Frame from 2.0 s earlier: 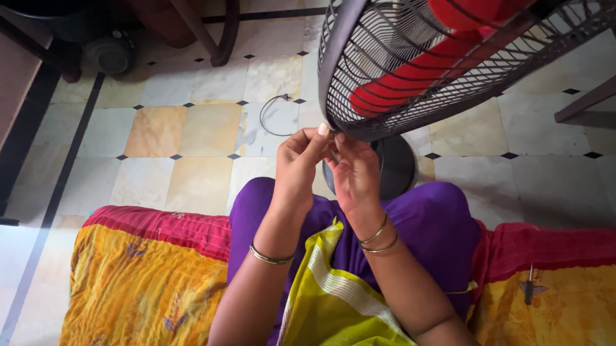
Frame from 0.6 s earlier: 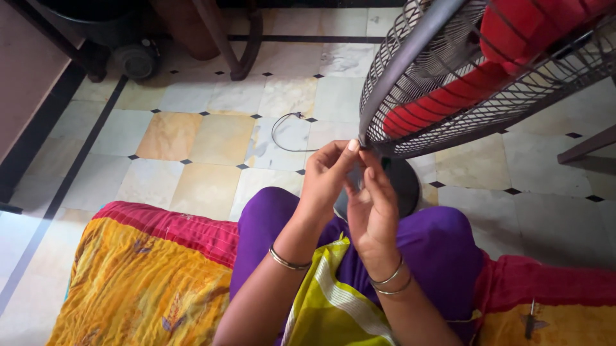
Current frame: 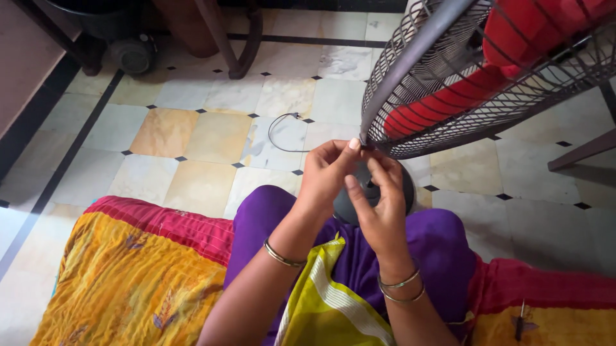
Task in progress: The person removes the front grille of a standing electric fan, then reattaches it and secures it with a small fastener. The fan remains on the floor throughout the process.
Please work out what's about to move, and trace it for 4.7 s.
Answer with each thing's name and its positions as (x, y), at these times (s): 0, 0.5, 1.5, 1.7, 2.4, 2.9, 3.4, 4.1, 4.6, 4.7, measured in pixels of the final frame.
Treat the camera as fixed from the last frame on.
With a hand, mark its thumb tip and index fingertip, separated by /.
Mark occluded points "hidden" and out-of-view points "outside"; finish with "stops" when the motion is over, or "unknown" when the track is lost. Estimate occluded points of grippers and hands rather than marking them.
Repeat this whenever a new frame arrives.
pedestal fan with red blades: (481, 69) (481, 69) (481, 69) (481, 69) (481, 69) (481, 69) (489, 53) (478, 59) (456, 54) (458, 46)
gray plastic grille rim ring: (404, 62) (400, 67) (415, 65) (475, 69) (504, 148) (548, 86) (598, 137) outside outside outside
left hand: (354, 142)/(360, 151) (351, 145)/(359, 151) (354, 143)/(364, 145) (385, 145)/(392, 147) (334, 119)/(340, 111) (354, 109)/(334, 92) (357, 105)/(340, 85) (344, 117)/(334, 98) (324, 99)/(328, 93) (327, 87)/(331, 79)
right hand: (348, 180)/(362, 153) (394, 163)/(395, 160) (379, 162)/(395, 175) (501, 88)/(514, 83) (344, 87)/(346, 71) (428, 55)/(386, 66) (538, 95)/(524, 82) outside (605, 54)/(584, 50) (595, 45)/(575, 41)

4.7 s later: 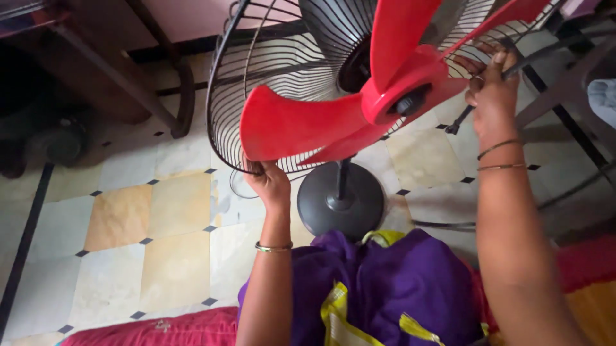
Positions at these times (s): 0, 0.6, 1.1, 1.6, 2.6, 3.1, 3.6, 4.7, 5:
pedestal fan with red blades: (375, 94) (363, 32) (320, 93) (336, 142) stops
round wire front grille: (565, 37) (565, 37) (565, 37) (565, 37) (565, 37) (565, 37) (556, 61) (546, 16) (530, 8)
gray plastic grille rim ring: (553, 130) (516, 34) (482, 22) (521, 38) outside (475, 18) (472, 31) (460, 17) (417, 45)
left hand: (261, 150)/(262, 140) (241, 128)/(235, 119) (264, 184)/(259, 183) (442, 53)/(418, 54) outside (508, 27)/(508, 35) (508, 43)/(498, 45) (468, 29)/(477, 38) (455, 32)/(465, 37)
right hand: (502, 47)/(483, 45) outside (418, 22)/(410, 20) (454, 27)/(445, 55) (548, 19)/(541, 29) (540, 79)/(556, 75) (566, 87)/(581, 106) (558, 24)/(556, 24) (571, 7)/(551, 14)

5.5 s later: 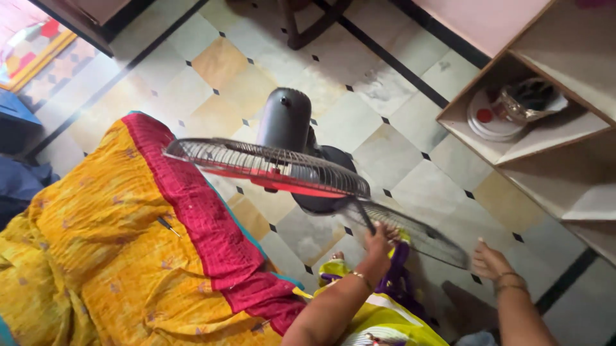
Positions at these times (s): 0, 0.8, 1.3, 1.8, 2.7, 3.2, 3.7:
pedestal fan with red blades: (279, 159) (279, 159) (279, 159) (307, 136) (245, 15) (225, 11) (222, 11)
round wire front grille: (409, 234) (297, 246) (160, 173) (122, 55) outside outside outside
gray plastic grille rim ring: (364, 216) (267, 248) (97, 142) (142, 24) outside outside outside
left hand: (379, 218)/(386, 224) (274, 238)/(279, 242) (158, 155)/(152, 157) (126, 74)/(125, 60) outside outside outside
right hand: (470, 225)/(464, 239) (384, 219)/(385, 222) (333, 147)/(339, 127) (327, 123)/(325, 117) (256, 28)/(256, 20) (244, 10)/(248, 7) (250, 2)/(251, 5)

